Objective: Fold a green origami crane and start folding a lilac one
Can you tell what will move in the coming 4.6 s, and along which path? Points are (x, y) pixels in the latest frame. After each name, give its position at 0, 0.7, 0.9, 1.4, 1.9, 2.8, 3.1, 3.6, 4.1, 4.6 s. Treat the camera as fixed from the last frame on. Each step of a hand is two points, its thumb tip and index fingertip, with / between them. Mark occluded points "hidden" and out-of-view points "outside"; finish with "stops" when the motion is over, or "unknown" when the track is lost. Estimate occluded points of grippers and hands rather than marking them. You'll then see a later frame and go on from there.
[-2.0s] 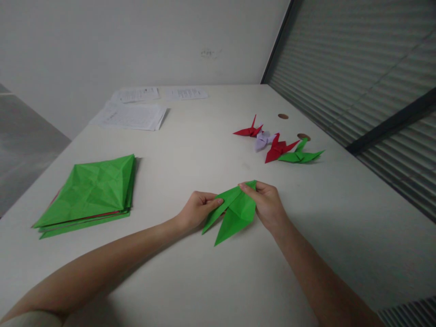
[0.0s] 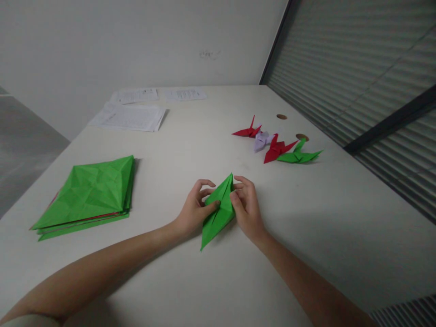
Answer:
partly folded green origami paper: (219, 209) (228, 228) (233, 229) (234, 224) (234, 223) (233, 227) (234, 227) (233, 228) (232, 228) (231, 221)
left hand: (225, 203)/(215, 187) (226, 199)/(218, 205) (226, 202)/(220, 205) (223, 193)/(226, 202) (221, 192)/(226, 198) (220, 191)/(224, 201) (220, 191)/(224, 199) (222, 195)/(224, 198) (216, 188)/(219, 196) (224, 200)/(224, 204)
right hand: (230, 193)/(233, 179) (227, 201)/(229, 208) (227, 203)/(229, 207) (226, 199)/(224, 203) (226, 199)/(225, 202) (219, 203)/(221, 201) (219, 203)/(221, 200) (219, 203)/(222, 199) (219, 203)/(219, 200) (225, 196)/(225, 193)

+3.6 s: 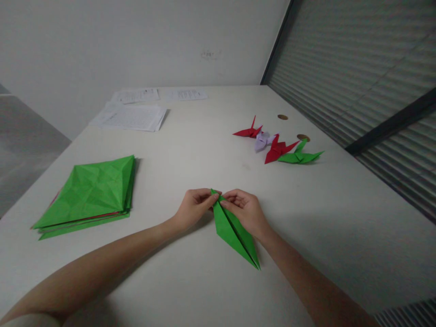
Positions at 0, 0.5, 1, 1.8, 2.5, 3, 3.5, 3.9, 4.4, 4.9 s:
partly folded green origami paper: (234, 228) (232, 228) (232, 221) (219, 231) (217, 232) (226, 219) (221, 214) (218, 201) (218, 206) (216, 201)
left hand: (223, 195)/(224, 198) (216, 188)/(220, 196) (225, 201)/(224, 204) (218, 193)/(216, 197) (217, 192)/(218, 192) (228, 203)/(230, 208) (227, 204)/(225, 206) (224, 201)/(220, 194) (221, 195)/(220, 197) (218, 194)/(217, 194)
right hand: (220, 203)/(222, 199) (219, 203)/(220, 200) (225, 196)/(225, 193) (217, 206)/(218, 208) (216, 205)/(218, 216) (228, 192)/(226, 200) (226, 195)/(224, 199) (223, 196)/(228, 201) (223, 199)/(229, 204) (222, 202)/(223, 201)

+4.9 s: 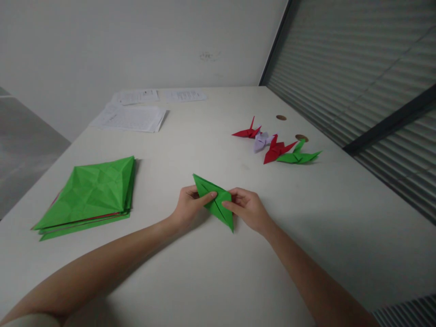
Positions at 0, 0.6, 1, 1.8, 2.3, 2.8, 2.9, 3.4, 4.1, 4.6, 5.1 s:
partly folded green origami paper: (215, 201) (218, 202) (221, 199) (224, 195) (220, 190) stops
left hand: (218, 194)/(217, 194) (217, 208)/(226, 201) (214, 191)/(217, 190) (219, 206)/(224, 193) (220, 216)/(221, 189) (221, 220)/(221, 190) (220, 220)/(221, 190) (221, 229)/(226, 198) (221, 230)/(226, 198) (221, 228)/(225, 194) (221, 229)/(223, 196)
right hand: (221, 202)/(223, 201) (235, 193)/(230, 196) (232, 193)/(227, 197) (239, 187)/(233, 181) (216, 212)/(220, 185) (211, 215)/(216, 184) (212, 217)/(217, 188) (222, 212)/(230, 183) (220, 210)/(230, 182) (210, 212)/(218, 185) (221, 201)/(236, 176)

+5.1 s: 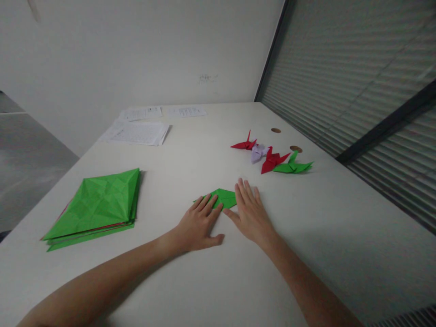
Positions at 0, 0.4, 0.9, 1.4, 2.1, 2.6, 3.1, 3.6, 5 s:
partly folded green origami paper: (221, 199) (221, 199) (220, 199) (221, 200) (220, 203) (221, 203) (217, 202) (226, 219) (221, 215)
left hand: (223, 238)/(223, 205) (222, 237)/(225, 204) (224, 239)/(226, 204) (226, 235)/(226, 204) (222, 214)/(223, 201) (217, 211)/(220, 193) (210, 209)/(216, 197) (215, 214)/(226, 205) (221, 206)/(221, 208)
right hand: (222, 211)/(235, 186) (214, 222)/(221, 195) (215, 220)/(217, 193) (218, 216)/(219, 193) (223, 213)/(215, 201) (230, 201)/(224, 195) (228, 205)/(226, 193) (229, 211)/(226, 202) (224, 204)/(227, 196)

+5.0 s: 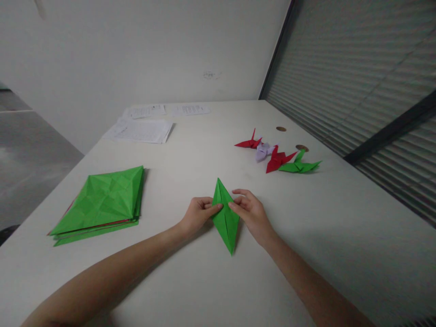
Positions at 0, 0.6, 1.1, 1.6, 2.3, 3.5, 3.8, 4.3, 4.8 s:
partly folded green origami paper: (225, 214) (225, 217) (219, 199) (224, 213) (220, 202) stops
left hand: (225, 205)/(225, 207) (228, 210)/(226, 215) (229, 217)/(230, 201) (223, 208)/(217, 184) (217, 212)/(220, 209) (218, 211)/(215, 213) stops
right hand: (229, 203)/(232, 195) (227, 204)/(234, 211) (235, 207)/(222, 202) (233, 201)/(239, 193) (230, 212)/(228, 209) (227, 212)/(226, 213) (228, 208)/(224, 210) stops

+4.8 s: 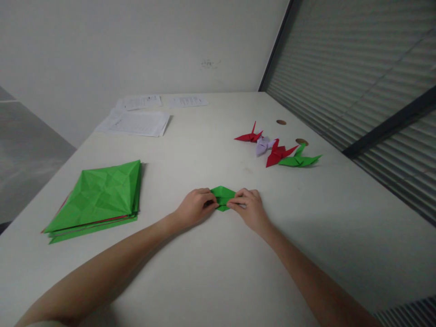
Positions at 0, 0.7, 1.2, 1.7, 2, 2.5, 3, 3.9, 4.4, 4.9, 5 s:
left hand: (219, 205)/(215, 208) (215, 199)/(212, 206) (216, 201)/(213, 207) (220, 207)/(220, 203) (219, 208)/(221, 204) (226, 220)/(227, 202) (223, 219)/(228, 211) (224, 207)/(219, 213) stops

